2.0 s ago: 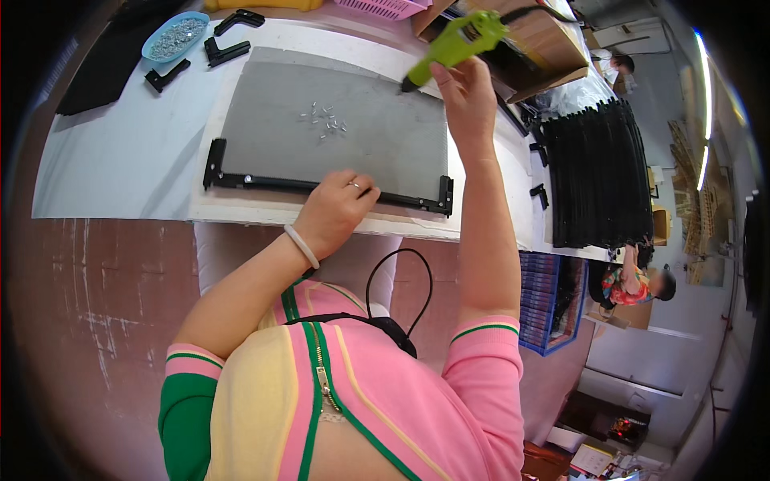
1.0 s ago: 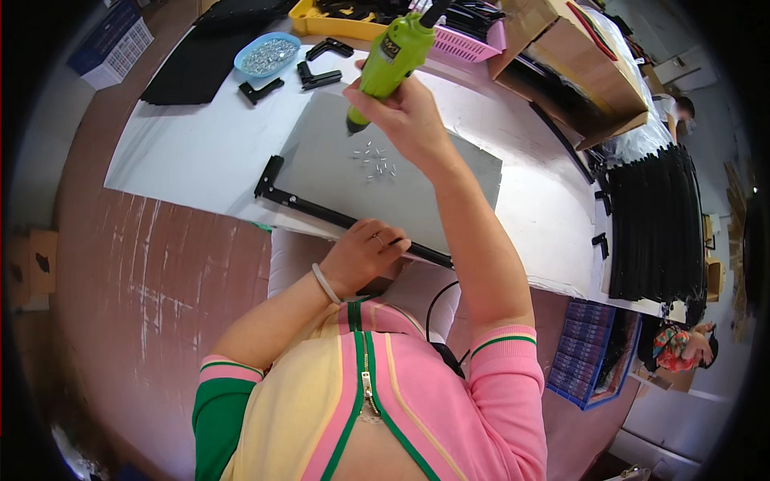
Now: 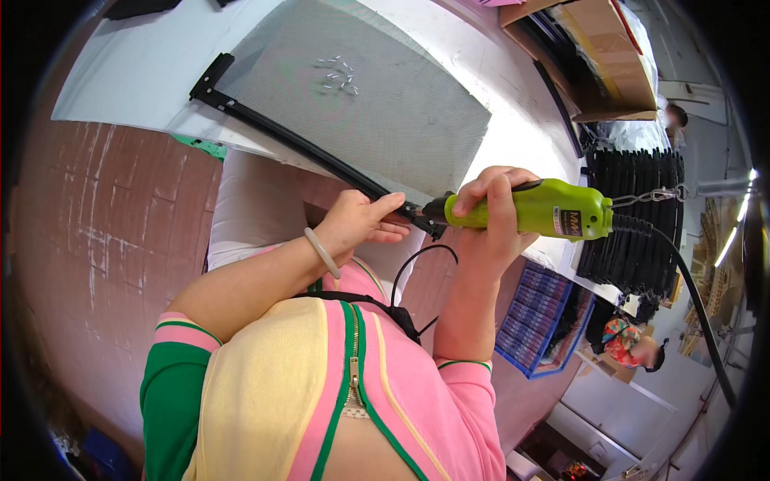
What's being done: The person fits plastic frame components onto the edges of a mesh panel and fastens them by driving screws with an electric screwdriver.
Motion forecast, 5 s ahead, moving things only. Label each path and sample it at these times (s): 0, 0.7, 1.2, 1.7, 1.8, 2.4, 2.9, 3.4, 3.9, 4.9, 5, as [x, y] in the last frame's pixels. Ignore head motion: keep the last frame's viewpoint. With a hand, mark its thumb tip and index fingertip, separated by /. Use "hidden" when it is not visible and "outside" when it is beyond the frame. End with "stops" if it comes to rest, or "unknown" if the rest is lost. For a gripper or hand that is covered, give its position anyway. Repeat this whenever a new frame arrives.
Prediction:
green electric screwdriver: [532, 209] [522, 209] [515, 213] [516, 211] [510, 212] outside [349, 57] stops
gray mesh panel with black frame: [349, 106] [346, 104] [348, 102] [351, 102] [351, 101] [361, 98] [357, 102] [421, 112] [400, 106] [447, 99] [447, 99]
left hand: [403, 196]/[405, 213] [403, 196]/[407, 208] [403, 194]/[407, 211] [402, 197]/[406, 214] [403, 195]/[408, 211] [420, 224]/[411, 236] [217, 96]/[218, 82] [278, 185]/[300, 171] [374, 244]/[390, 236] [357, 155]/[369, 133] [338, 160]/[352, 136]
right hand: [489, 176]/[506, 180] [478, 176]/[490, 180] [463, 182]/[478, 183] [457, 186]/[477, 186] [446, 189]/[472, 183] [479, 3]/outside [400, 243]/[394, 231] [476, 197]/[478, 188] [487, 144]/[493, 132] [519, 183]/[513, 181] [517, 184]/[511, 182]

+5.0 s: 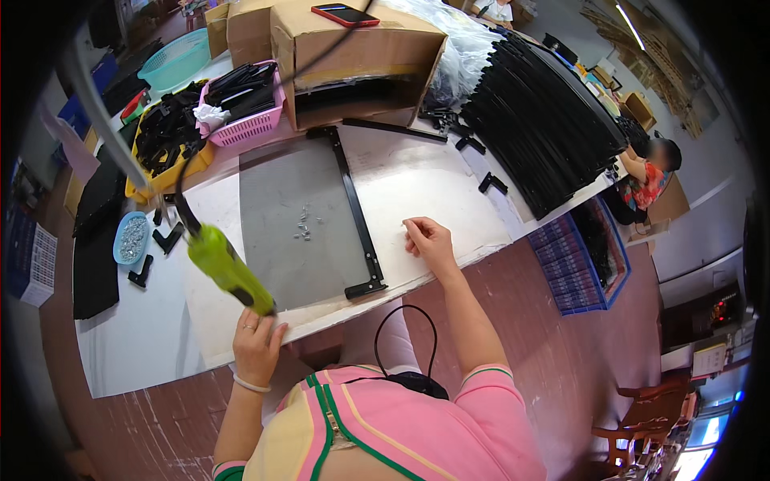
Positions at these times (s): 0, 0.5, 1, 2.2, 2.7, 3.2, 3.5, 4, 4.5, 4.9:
bunch of short black plastic strips: hidden hidden hidden hidden hidden hidden hidden hidden [168, 278] [154, 289]
crumpled white tissue: [211, 118] [211, 118] [211, 118] [211, 118] [211, 118] [211, 118] [211, 118] [211, 163] [216, 187] [216, 187]
left hand: [278, 330]/[272, 311] [268, 341]/[262, 325] [189, 318]/[178, 307] [269, 119]/[266, 110] [270, 128]/[263, 120] [259, 123]/[260, 119] [266, 93]/[268, 84] [185, 187]/[177, 163] [170, 298]/[159, 275] [187, 229]/[181, 208]
right hand: [409, 225]/[405, 227] [406, 223]/[402, 226] [411, 225]/[409, 225] [422, 251]/[416, 244] [413, 252]/[408, 246] [407, 255]/[404, 246] [407, 255]/[404, 247] [415, 252]/[410, 241] [411, 242]/[406, 231] [547, 66]/[559, 56]

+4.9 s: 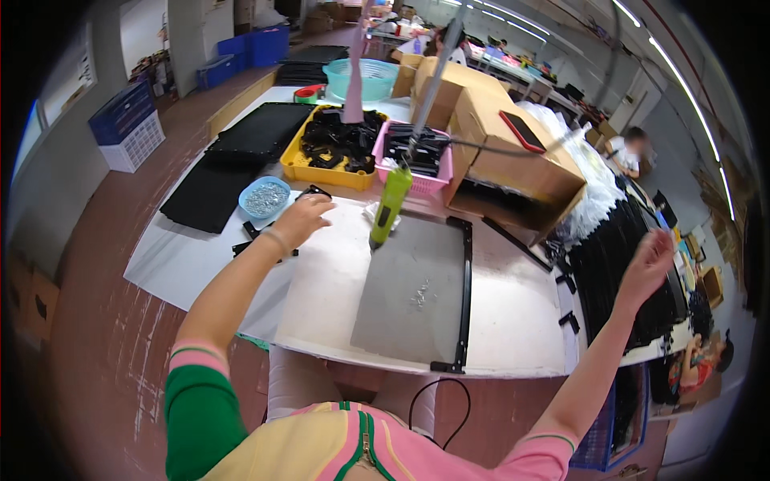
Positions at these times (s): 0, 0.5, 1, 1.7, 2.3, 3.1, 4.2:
short black plastic frame strip: hidden [251, 267] [251, 267] [266, 263] [332, 363] [426, 387] [392, 397]
crumpled white tissue: [373, 212] [387, 163] hidden hidden hidden hidden hidden
left hand: [326, 227]/[331, 208] [380, 201]/[383, 198] [400, 168]/[402, 165] [262, 270]/[259, 259] [331, 351]/[331, 336] [371, 376]/[375, 371] [360, 376]/[367, 374]
right hand: [648, 238]/[658, 232] [524, 335]/[527, 328] [521, 334]/[525, 328] [529, 335]/[533, 328] [363, 395]/[358, 382] [426, 395]/[422, 382] [399, 397]/[392, 392]

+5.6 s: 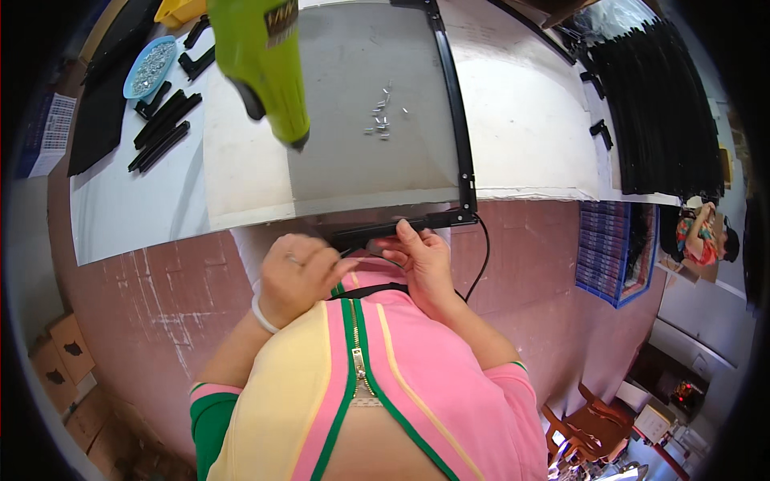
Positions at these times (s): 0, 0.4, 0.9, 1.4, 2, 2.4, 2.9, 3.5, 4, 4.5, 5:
short black plastic frame strip: [367, 233] [389, 213] [399, 199] [408, 198] [414, 192] [413, 185] [405, 175] [410, 185] [396, 188] [402, 188] [415, 183]
left hand: [346, 264]/[334, 257] [371, 232]/[393, 209] [372, 218]/[395, 203] [390, 212]/[411, 194] [389, 211]/[414, 191] [373, 208]/[394, 184] [374, 216]/[386, 173] [385, 207]/[410, 185] [388, 209]/[413, 187] [384, 209]/[410, 188] [397, 210]/[417, 190]
right hand: [404, 222]/[395, 227] [441, 232]/[441, 226] [447, 202]/[467, 169] [446, 202]/[469, 180] [441, 196]/[465, 180] [429, 195]/[446, 181] [546, 162]/[594, 135] [460, 197]/[468, 177] [431, 197]/[430, 182] [429, 195]/[428, 183] [448, 200]/[470, 161]

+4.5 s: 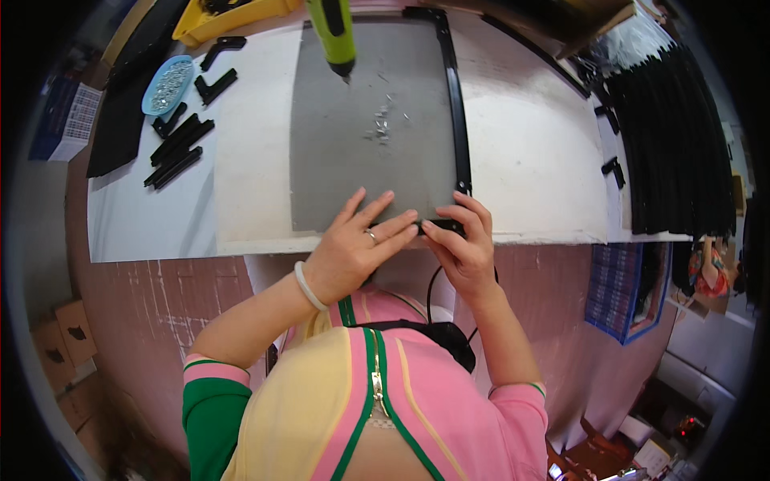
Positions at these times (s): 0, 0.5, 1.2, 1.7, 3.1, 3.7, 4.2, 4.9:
short black plastic frame strip: [403, 228] [417, 225] [385, 228] stops
black L-shaped corner connector: [211, 89] [211, 89] [211, 89] [221, 86] [210, 220] [183, 202] stops
black L-shaped corner connector: [221, 47] [221, 47] [221, 47] [221, 47] [221, 47] [221, 47] [228, 58] [239, 76]
left hand: [384, 249]/[410, 230] [397, 250]/[418, 232] [220, 189]/[210, 185] [233, 73]/[230, 61] [257, 216]/[239, 168] [187, 121]/[161, 113] [229, 53]/[242, 40] [226, 57]/[228, 61]
right hand: [430, 237]/[428, 225] [449, 242]/[472, 205] [438, 229]/[433, 224] [443, 231]/[438, 225] [437, 235]/[435, 218] [436, 233]/[437, 218] [427, 238]/[430, 221] [425, 235]/[428, 219]

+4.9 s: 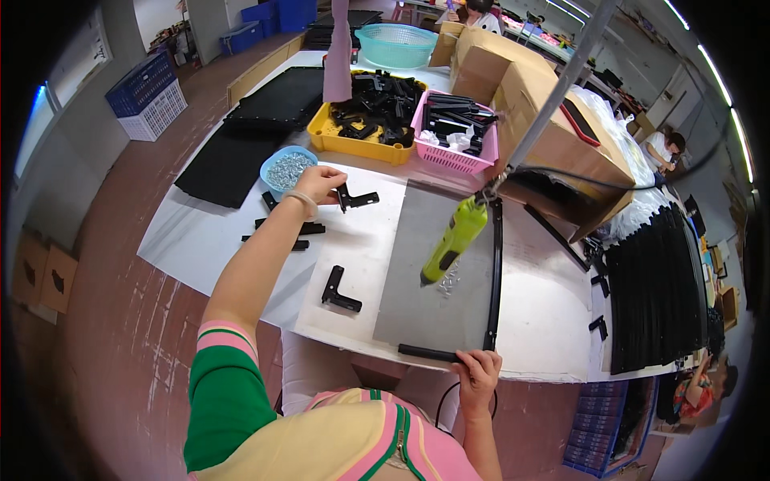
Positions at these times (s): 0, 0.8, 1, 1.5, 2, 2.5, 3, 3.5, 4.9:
black L-shaped corner connector: [351, 198] [328, 238] stops
black L-shaped corner connector: [599, 325] [599, 325] [599, 325] [600, 319] [412, 369] [348, 336] [371, 335] [378, 334] [376, 323]
left hand: [346, 177]/[344, 179] [315, 303]/[324, 293] [344, 384]/[375, 366] outside [396, 396]/[403, 335] [341, 350]/[341, 300] [361, 347]/[365, 300] [375, 352]/[381, 332] [390, 356]/[401, 344]
right hand: [453, 365]/[459, 353] [499, 355]/[515, 342] [579, 335]/[584, 340] [593, 324]/[594, 329] [433, 390]/[436, 371] [419, 363]/[426, 342] [423, 358]/[428, 345] [421, 359]/[427, 345] [464, 369]/[478, 353]

